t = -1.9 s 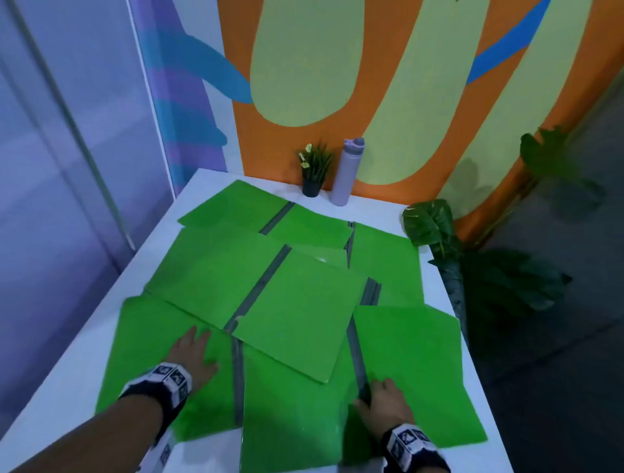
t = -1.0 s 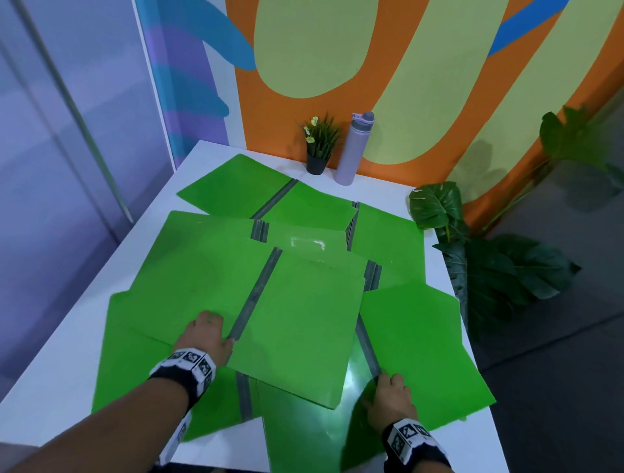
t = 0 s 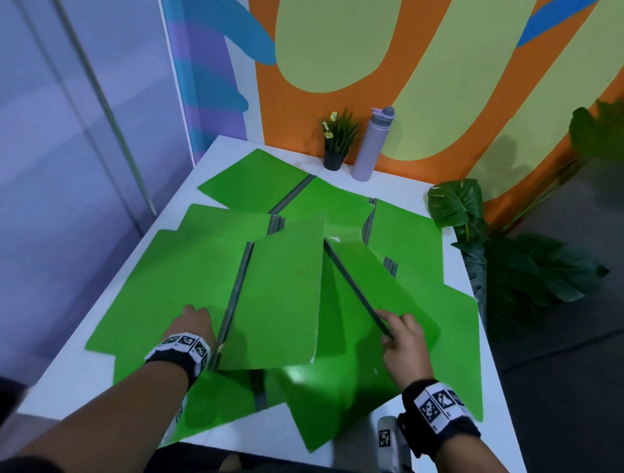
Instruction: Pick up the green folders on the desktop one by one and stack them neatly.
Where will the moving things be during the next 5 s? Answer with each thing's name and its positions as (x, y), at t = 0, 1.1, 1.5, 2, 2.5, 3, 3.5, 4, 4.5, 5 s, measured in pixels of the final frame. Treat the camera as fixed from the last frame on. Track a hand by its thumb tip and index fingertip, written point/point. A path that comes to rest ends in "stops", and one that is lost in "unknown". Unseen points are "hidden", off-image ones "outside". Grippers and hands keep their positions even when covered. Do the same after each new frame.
green folder with grey spine: (234, 300) (223, 281) (241, 227) (252, 322) (229, 319) hidden hidden hidden hidden hidden
green folder with grey spine: (356, 322) (362, 313) (362, 234) (321, 289) (298, 321) (311, 326) (319, 350) (342, 294) (328, 299) (343, 334)
green folder with grey spine: (229, 392) (229, 392) (229, 392) (229, 392) (229, 392) (229, 392) (167, 346) (193, 284) (240, 296) hidden
green folder with grey spine: (258, 224) (258, 224) (258, 224) (258, 224) (258, 224) (258, 224) (258, 224) (258, 224) (258, 224) (246, 265)
left hand: (206, 338)/(201, 322) (173, 289)/(173, 288) (190, 264)/(198, 250) (217, 345)/(216, 327) (264, 345)/(226, 317) (248, 319)/(239, 310) (194, 352)/(170, 332) (187, 274)/(203, 235) (252, 306)/(264, 268) (230, 336)/(241, 310)
right hand: (389, 339)/(375, 311) (398, 327)/(394, 314) (410, 274)/(412, 240) (326, 321)/(317, 307) (312, 390)/(283, 369) (361, 330)/(372, 308) (373, 346)/(380, 320) (392, 295)/(408, 292) (375, 308)/(389, 291) (395, 336)/(411, 320)

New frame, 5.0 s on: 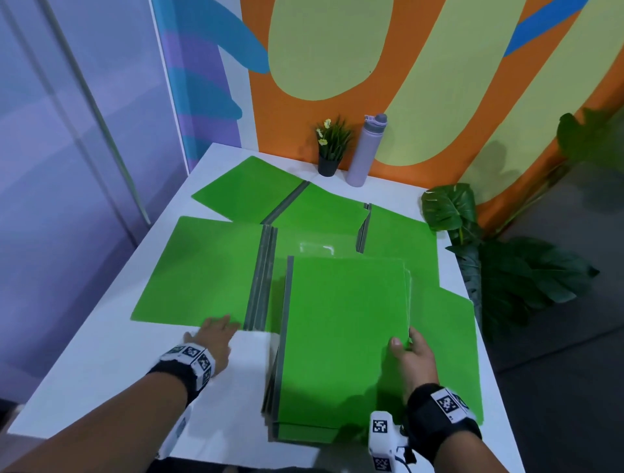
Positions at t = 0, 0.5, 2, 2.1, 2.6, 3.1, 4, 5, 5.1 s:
green folder with grey spine: (341, 341) (328, 347) (269, 317) (268, 321) (269, 336) (249, 307) (216, 335) hidden hidden
green folder with grey spine: (244, 276) (213, 325) hidden hidden hidden hidden hidden hidden hidden
green folder with grey spine: (444, 332) (444, 332) (384, 316) (382, 322) (399, 344) (378, 285) (293, 327) (182, 326) (177, 324)
green folder with grey spine: (286, 203) (286, 203) (286, 203) (286, 203) (286, 203) (286, 203) (286, 203) (227, 196) (227, 196)
left hand: (227, 346)/(238, 320) (229, 357)/(204, 347) (214, 336)/(206, 319) (213, 342)/(202, 325) (215, 362)/(213, 364) (203, 334)/(195, 327) (220, 359)/(203, 352) (133, 327)/(131, 336) (128, 327)/(125, 337)
right hand: (393, 343)/(409, 326) (378, 343)/(394, 325) (354, 362)/(352, 329) (362, 381)/(348, 349) (406, 387)/(407, 375) (438, 302)/(435, 296) (329, 371)/(304, 346) (285, 263)/(284, 245) (281, 260)/(280, 243)

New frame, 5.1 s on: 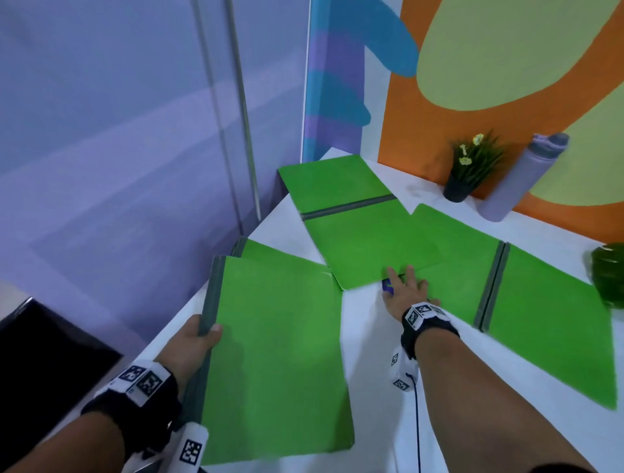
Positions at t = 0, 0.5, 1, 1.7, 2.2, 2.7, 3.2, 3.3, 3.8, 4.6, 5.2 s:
green folder with grey spine: (273, 356) (227, 330) (297, 346) (399, 388) (418, 449) (411, 443) (438, 387) (429, 388) (432, 361) (360, 405) (357, 379)
green folder with grey spine: (349, 210) (362, 238) (391, 305) (303, 295) (292, 342) (267, 362) (348, 277) (336, 286) (354, 254) hidden hidden
green folder with grey spine: (492, 287) (528, 329) (575, 458) hidden hidden hidden hidden hidden hidden outside hidden
left hand: (221, 326)/(216, 335) (166, 309)/(164, 308) (239, 314)/(239, 307) (351, 346)/(348, 342) (279, 376)/(272, 361) (274, 359)/(263, 362) (301, 274)/(302, 254) (301, 286)/(311, 254) (324, 292)/(344, 282) (294, 393)/(295, 381) (319, 346)/(300, 360)
right hand: (385, 292)/(387, 271) (403, 336)/(401, 315) (424, 447)/(421, 416) (463, 421)/(488, 405) outside/(525, 454) (503, 460)/(519, 438) (528, 413)/(545, 409) (520, 406)/(534, 400) (508, 382)/(523, 377) outside (590, 403)/(558, 343)

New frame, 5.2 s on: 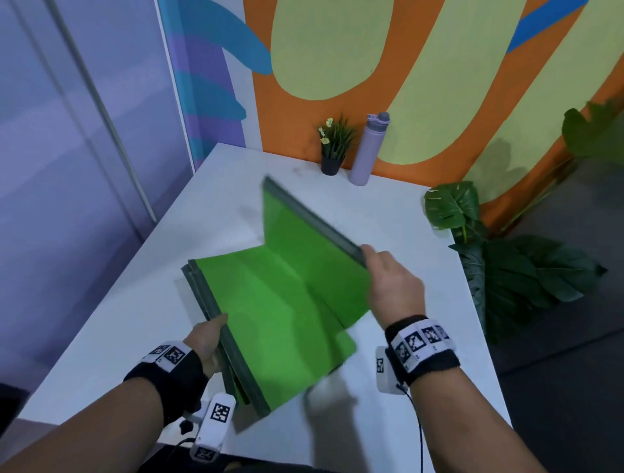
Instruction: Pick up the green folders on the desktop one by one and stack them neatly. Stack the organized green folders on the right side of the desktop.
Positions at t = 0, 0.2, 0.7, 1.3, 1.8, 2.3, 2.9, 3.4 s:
green folder with grey spine: (268, 327) (272, 342) hidden hidden hidden hidden hidden hidden
green folder with grey spine: (317, 256) (257, 271) (257, 290) (268, 278) (246, 266) (249, 275) (263, 261) (252, 247)
left hand: (228, 309)/(220, 329) (205, 299)/(240, 326) (237, 312)/(226, 295) (233, 307)/(228, 263) (247, 296)/(238, 251) (248, 276)/(236, 256) (245, 265)/(233, 254) (229, 265)/(230, 274)
right hand: (385, 277)/(368, 249) (329, 319)/(303, 295) (325, 312)/(334, 280) (350, 302)/(363, 260) (343, 287)/(355, 250) (347, 288)/(353, 268) (347, 286)/(347, 280) (304, 288)/(309, 272)

